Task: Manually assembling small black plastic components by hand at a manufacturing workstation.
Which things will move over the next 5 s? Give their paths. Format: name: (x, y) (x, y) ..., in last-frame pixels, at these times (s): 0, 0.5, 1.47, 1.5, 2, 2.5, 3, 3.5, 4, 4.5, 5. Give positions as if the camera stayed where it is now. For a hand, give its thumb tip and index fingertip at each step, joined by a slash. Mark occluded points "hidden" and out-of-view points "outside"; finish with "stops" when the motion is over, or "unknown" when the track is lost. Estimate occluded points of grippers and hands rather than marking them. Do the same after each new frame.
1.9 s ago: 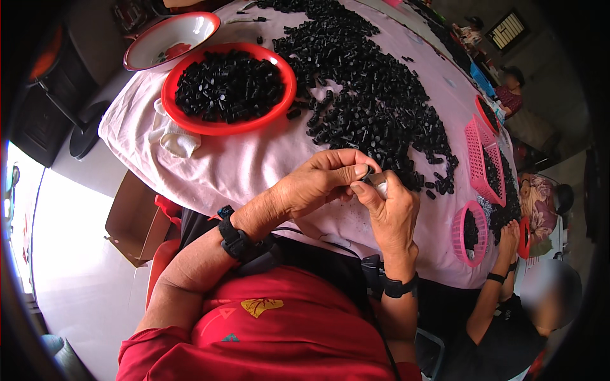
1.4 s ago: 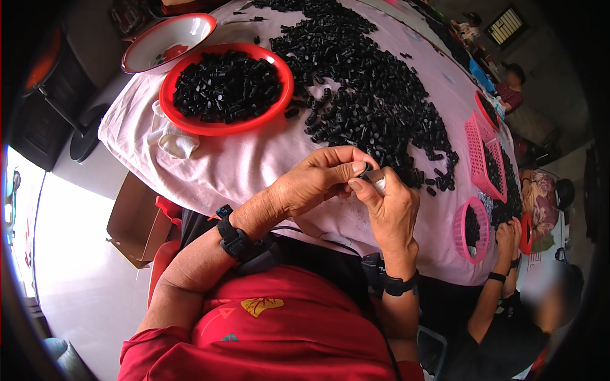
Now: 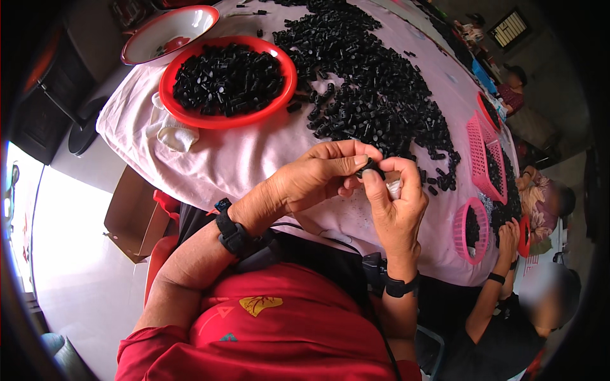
right hand: (368, 173)/(381, 167) (378, 168)/(384, 162) (353, 183)/(384, 186) (354, 183)/(384, 186) (353, 183)/(382, 185) (353, 182)/(383, 187) (354, 181)/(384, 187) (354, 181)/(383, 187) (355, 181)/(375, 185) (355, 181)/(381, 187) (372, 176)/(377, 174)

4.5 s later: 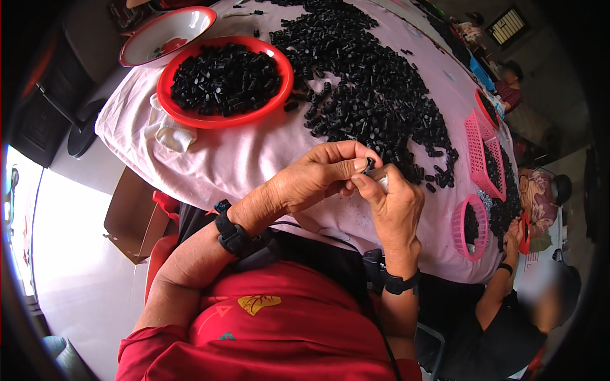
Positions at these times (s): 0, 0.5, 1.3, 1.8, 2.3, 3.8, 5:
small blade with white wrapped handle: (381, 179) (395, 185) (402, 189) (410, 190) (406, 191) (389, 181) (385, 181)
left hand: (366, 163)/(378, 165) (362, 159)/(375, 155) (365, 164)/(376, 156) (365, 169)/(379, 152) (369, 170)/(379, 155) (362, 160)/(376, 158) (362, 162)/(374, 161)
right hand: (351, 178)/(378, 184) (368, 173)/(373, 171) (378, 172)/(375, 163) (388, 171)/(382, 161) (383, 172)/(383, 160) (354, 181)/(386, 182) (353, 179)/(382, 185)

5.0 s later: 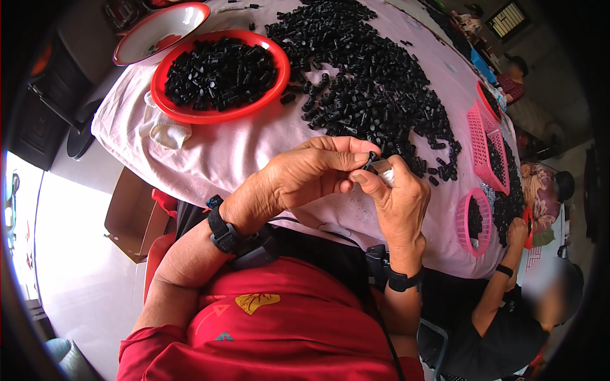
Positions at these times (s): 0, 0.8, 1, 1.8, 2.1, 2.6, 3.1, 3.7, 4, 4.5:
small blade with white wrapped handle: (386, 174) (403, 179) (398, 180) (417, 183) (420, 183) (415, 184) (420, 184) (419, 184) (418, 184) (413, 184)
small black plastic component: (371, 160) (369, 162) (364, 163) (381, 165) (383, 167) (385, 165) (386, 168) (381, 172) (378, 169) (376, 171)
left hand: (362, 155)/(375, 153) (359, 151)/(375, 150) (360, 151)/(373, 153) (368, 156)/(383, 155) (369, 157)/(383, 160) (376, 168)/(382, 173) (373, 171)/(385, 168) (367, 166)/(383, 167) (366, 159)/(379, 163) (369, 160)/(381, 167)
right hand: (352, 173)/(383, 179) (372, 166)/(388, 162) (372, 167)/(375, 150) (391, 166)/(391, 156) (394, 166)/(389, 155) (390, 167)/(384, 158) (395, 168)/(387, 159) (394, 170)/(386, 159) (392, 168)/(386, 154) (386, 163)/(381, 152)

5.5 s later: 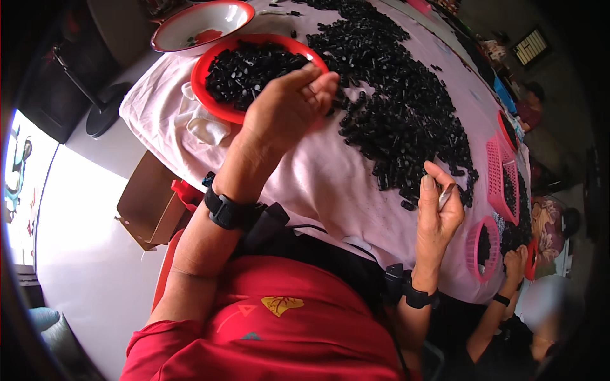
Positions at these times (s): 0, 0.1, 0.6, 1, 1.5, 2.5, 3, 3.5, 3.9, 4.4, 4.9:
small blade with white wrapped handle: (445, 196) (449, 189) (436, 181) (422, 194) (426, 202) (428, 202) (423, 200) (422, 200) (420, 200) stops
small black plastic component: hidden hidden hidden (399, 170) (406, 183) (411, 187) stops
left hand: (312, 68)/(330, 70) (369, 112)/(376, 112) (369, 155)/(372, 147) (397, 156)/(410, 164) (403, 168)/(413, 175) (403, 179)/(411, 187) stops
right hand: (426, 179)/(427, 167) (433, 179)/(436, 165) (425, 180)/(422, 170) (399, 189)/(409, 189) (395, 192)/(413, 188) (396, 197)/(417, 197) (391, 198)/(416, 198) (390, 197)/(417, 201) (389, 197)/(416, 203) stops

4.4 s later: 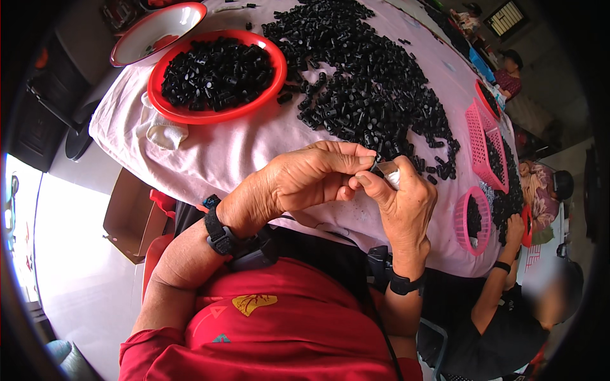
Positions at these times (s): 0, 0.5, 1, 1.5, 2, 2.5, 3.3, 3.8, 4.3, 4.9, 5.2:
small blade with white wrapped handle: (391, 175) (387, 177) (406, 182) (390, 186) (392, 173) (391, 175) (388, 177) stops
right hand: (354, 177)/(388, 180) (352, 178)/(386, 183) (378, 169)/(381, 151) (361, 172)/(376, 171) (355, 174)/(380, 173) (354, 177)/(385, 178) (351, 177)/(385, 182) (350, 177)/(386, 183) (351, 179)/(382, 183) (351, 177)/(387, 183) (354, 172)/(384, 182)

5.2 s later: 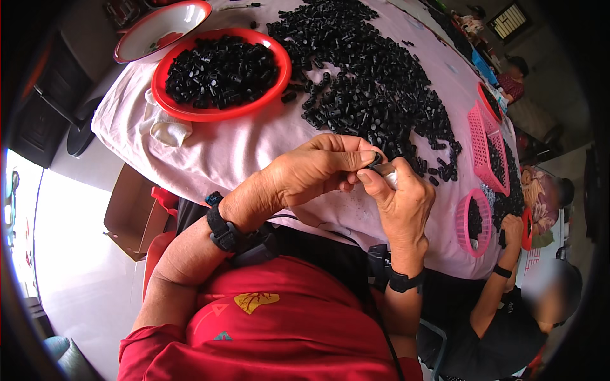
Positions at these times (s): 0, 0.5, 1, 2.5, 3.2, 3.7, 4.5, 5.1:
small blade with white wrapped handle: (389, 176) (403, 186) (413, 186) (396, 177) (396, 175) (412, 176) (413, 183) (419, 183)
right hand: (358, 172)/(387, 182) (375, 171)/(375, 152) (385, 168)/(385, 158) (362, 176)/(391, 180) (361, 173)/(388, 179) (381, 164)/(396, 168) (386, 168)/(384, 155) (393, 166)/(387, 155)

